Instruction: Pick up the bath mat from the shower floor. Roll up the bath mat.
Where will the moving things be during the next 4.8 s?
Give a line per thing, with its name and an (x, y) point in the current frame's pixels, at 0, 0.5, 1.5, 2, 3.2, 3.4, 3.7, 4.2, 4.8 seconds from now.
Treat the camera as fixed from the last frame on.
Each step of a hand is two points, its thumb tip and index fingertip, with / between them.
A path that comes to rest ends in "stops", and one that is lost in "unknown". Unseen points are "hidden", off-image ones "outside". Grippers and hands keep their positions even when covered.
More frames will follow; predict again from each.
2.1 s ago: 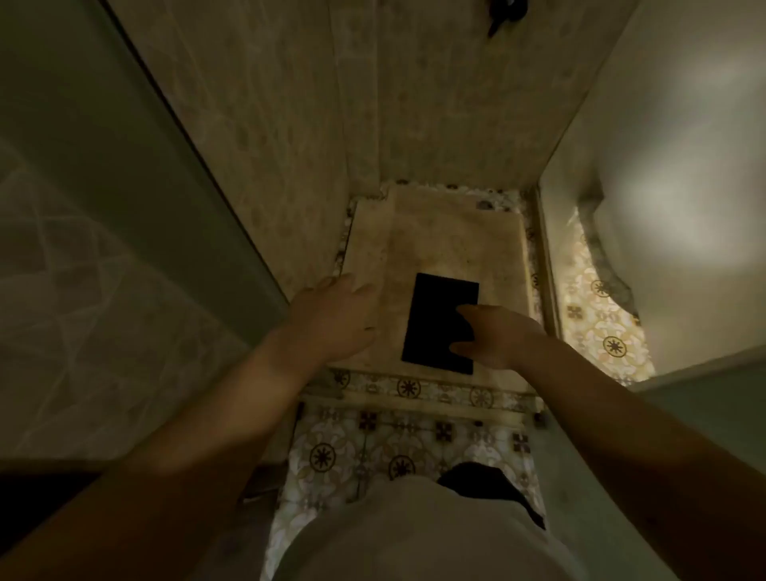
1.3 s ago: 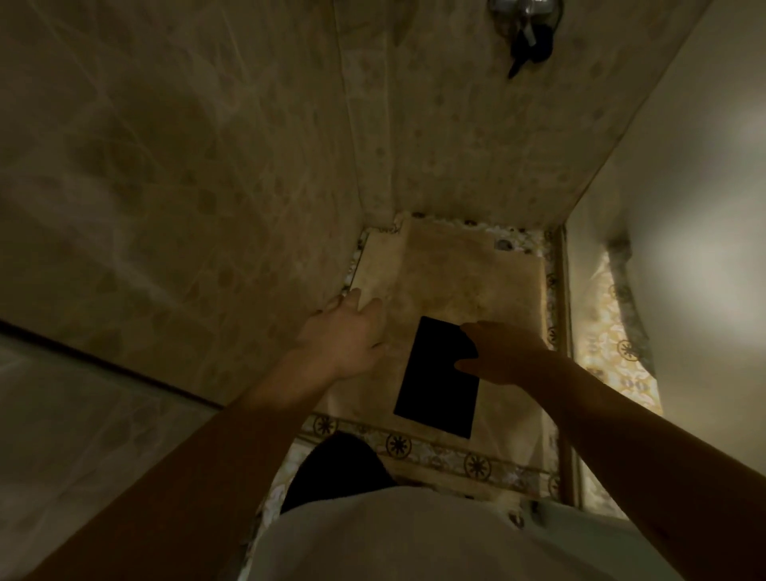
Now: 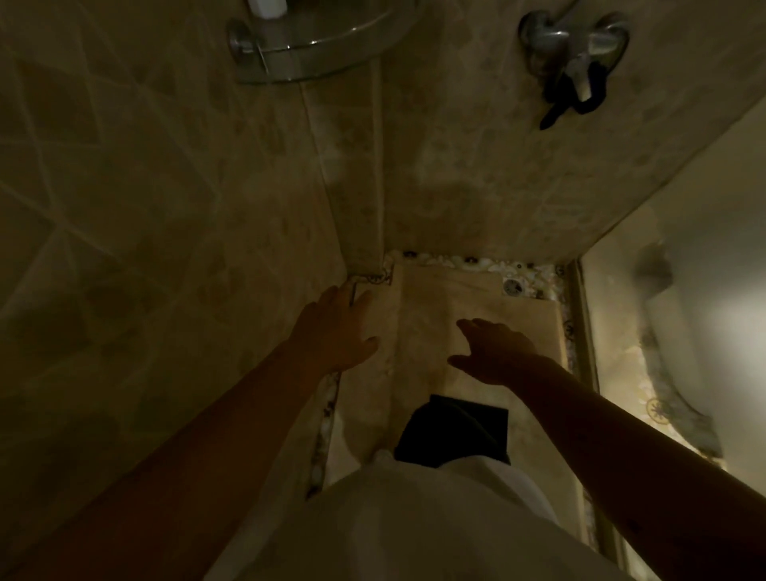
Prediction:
left hand: (380, 335)/(367, 285) (412, 227)/(413, 191) (567, 206)/(603, 201) (650, 279)/(700, 295) (633, 350)/(639, 399) (614, 342)/(620, 388) (583, 349)/(585, 391) (530, 402)/(528, 430) (491, 406)/(489, 423)
right hand: (447, 355)/(458, 314) (465, 263)/(477, 240) (558, 274)/(589, 290) (604, 334)/(615, 360) (549, 335)/(526, 360) (538, 336)/(518, 358) (512, 349)/(494, 365) (484, 403)/(469, 417) (458, 398)/(451, 417)

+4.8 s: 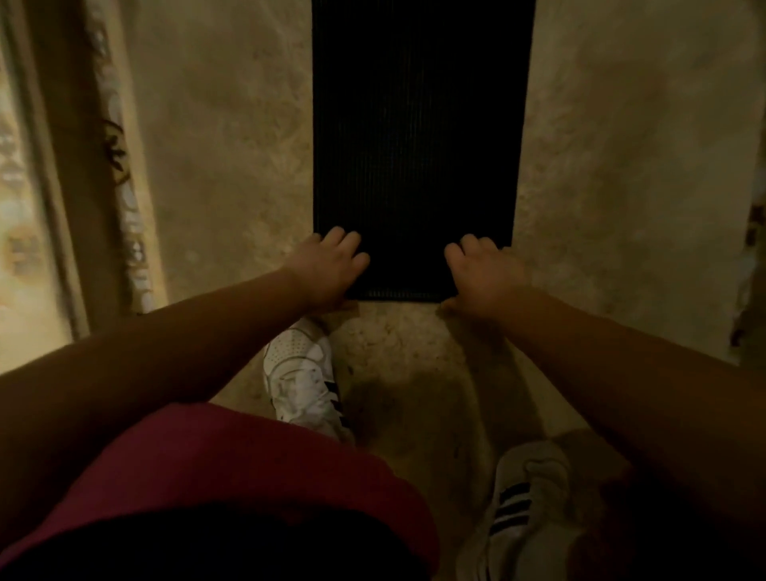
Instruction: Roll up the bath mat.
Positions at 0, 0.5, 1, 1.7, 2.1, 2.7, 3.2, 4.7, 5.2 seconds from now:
black rubber bath mat: (418, 138) (421, 128) (420, 119) (419, 115) (418, 121) (419, 113) (419, 112) (412, 134) (412, 129)
left hand: (354, 303)/(355, 258) (354, 276)/(364, 247) (358, 269)/(370, 247) (357, 251)/(369, 238) (359, 247)/(383, 228) (355, 236)/(375, 213) (353, 236)/(368, 209) (386, 292)/(384, 221) (389, 261)/(389, 187)
right hand: (441, 308)/(453, 259) (452, 276)/(456, 256) (461, 271)/(460, 262) (463, 260)/(459, 247) (461, 263)/(452, 239) (464, 243)/(467, 234) (447, 268)/(466, 213) (447, 240)/(445, 220) (426, 262)/(452, 185)

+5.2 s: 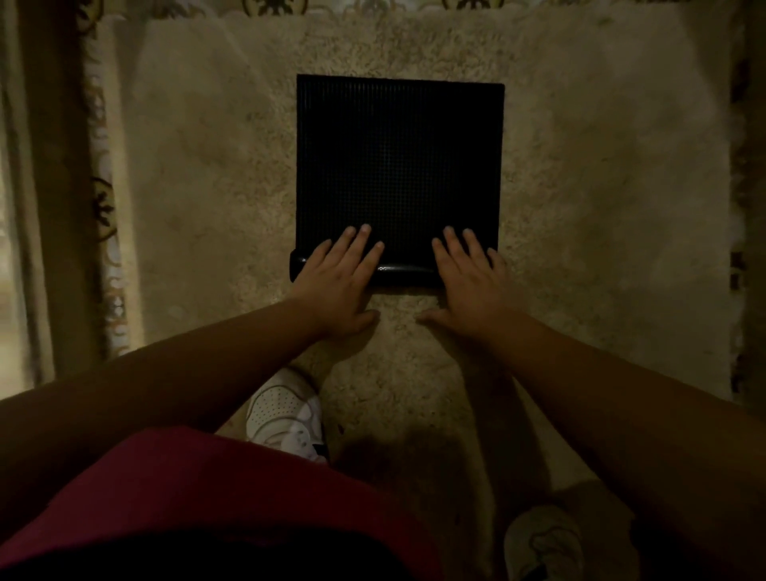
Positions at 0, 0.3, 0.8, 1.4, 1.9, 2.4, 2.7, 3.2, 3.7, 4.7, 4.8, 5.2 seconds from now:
black rubber bath mat: (399, 186) (398, 183) (390, 214) (392, 208) (392, 198) (389, 208) (390, 240) (387, 240) (389, 225) (383, 280) (386, 279) (385, 274)
left hand: (379, 312)/(378, 240) (379, 287)/(368, 238) (368, 309)/(366, 266) (375, 311)/(372, 257) (372, 298)/(369, 231) (380, 283)/(362, 236) (364, 306)/(373, 257) (383, 326)/(392, 264) (378, 285)/(372, 230) (365, 316)/(372, 275) (371, 321)/(373, 273) (386, 304)/(375, 256)
right hand: (417, 313)/(440, 236) (426, 286)/(436, 234) (426, 309)/(438, 285) (411, 301)/(434, 261) (410, 278)/(436, 243) (411, 287)/(429, 246) (409, 319)/(422, 278) (412, 308)/(423, 270) (400, 288)/(423, 238) (411, 331)/(411, 285) (412, 327)/(412, 280) (413, 330)/(429, 263)

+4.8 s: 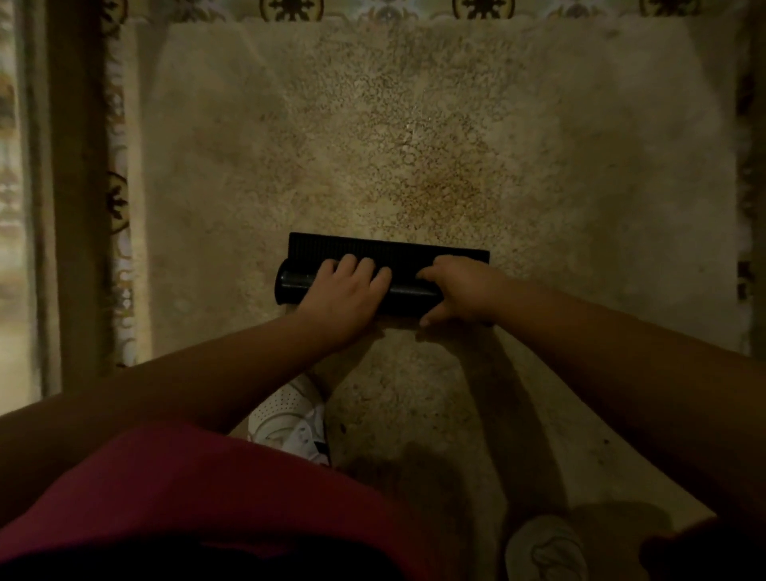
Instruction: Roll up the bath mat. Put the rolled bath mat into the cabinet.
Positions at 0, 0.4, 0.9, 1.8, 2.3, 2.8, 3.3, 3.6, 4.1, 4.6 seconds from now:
black rubber bath mat: (393, 278) (392, 273) (399, 255) (393, 225) (396, 216) (385, 208) (414, 136) hidden hidden hidden
left hand: (376, 319)/(380, 271) (392, 302)/(383, 255) (363, 275)/(365, 230) (325, 243)/(327, 193) (319, 234)/(324, 185) (283, 207)/(278, 179) (237, 121)/(249, 84) unknown
right hand: (417, 326)/(418, 280) (418, 329)/(436, 262) (431, 293)/(446, 231) (463, 259)/(474, 208) (474, 253)/(479, 205) (485, 232)/(485, 202) (572, 152)/(573, 133) unknown

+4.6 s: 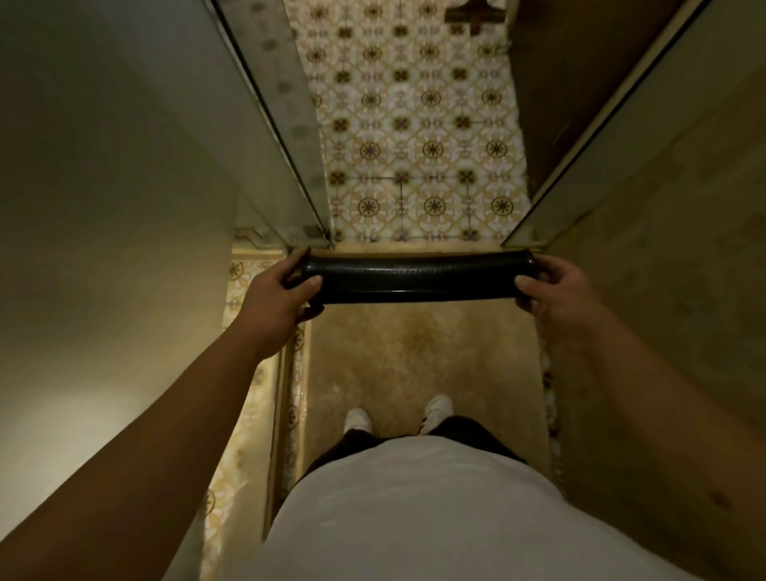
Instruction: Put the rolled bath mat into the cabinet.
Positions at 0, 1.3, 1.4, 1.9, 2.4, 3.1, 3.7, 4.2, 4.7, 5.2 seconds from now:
black rubber bath mat: (419, 277) (422, 86) (425, 73) (449, 1) outside outside outside outside outside outside
left hand: (318, 281)/(310, 248) (340, 75)/(333, 60) (345, 65)/(336, 51) outside outside outside outside outside outside outside
right hand: (512, 281)/(519, 258) (500, 85)/(507, 79) (500, 72)/(505, 63) outside outside outside outside outside outside outside

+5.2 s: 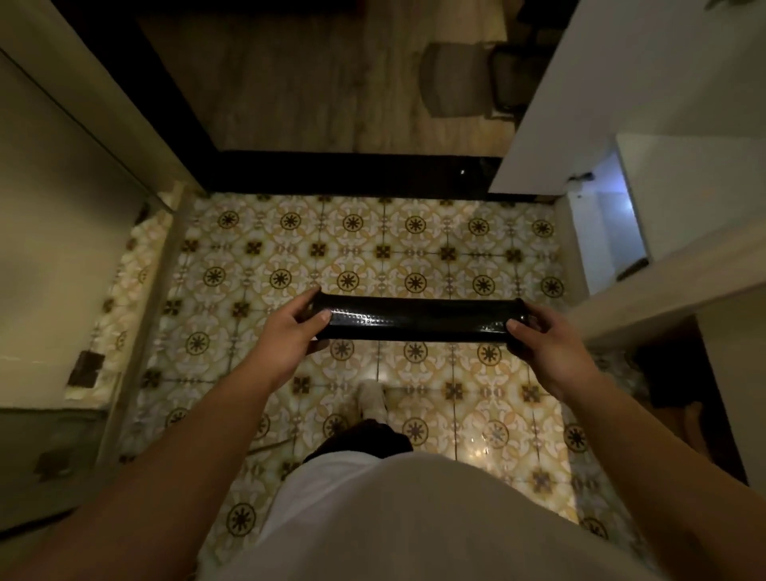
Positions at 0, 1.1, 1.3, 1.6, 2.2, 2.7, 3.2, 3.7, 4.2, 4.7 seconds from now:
black rubber bath mat: (419, 319) (462, 95) (492, 80) (539, 58) (624, 86) (674, 114) (639, 165) (591, 230) (597, 234) (590, 234)
left hand: (326, 311)/(319, 285) (396, 78)/(391, 64) (430, 53)/(431, 41) (494, 19)/(502, 14) (606, 37)/(620, 35) (657, 63)/(669, 66) (630, 122)/(634, 127) (583, 198)/(593, 198) (583, 208)/(597, 202) (572, 213)/(587, 204)
right hand: (507, 321)/(515, 301) (526, 105)/(531, 96) (550, 101)/(560, 90) (586, 90)/(600, 87) (652, 128)/(665, 136) (694, 162)/(712, 166) (653, 203)/(664, 210) (597, 257)/(610, 264) (602, 260)/(620, 262) (588, 262)/(612, 265)

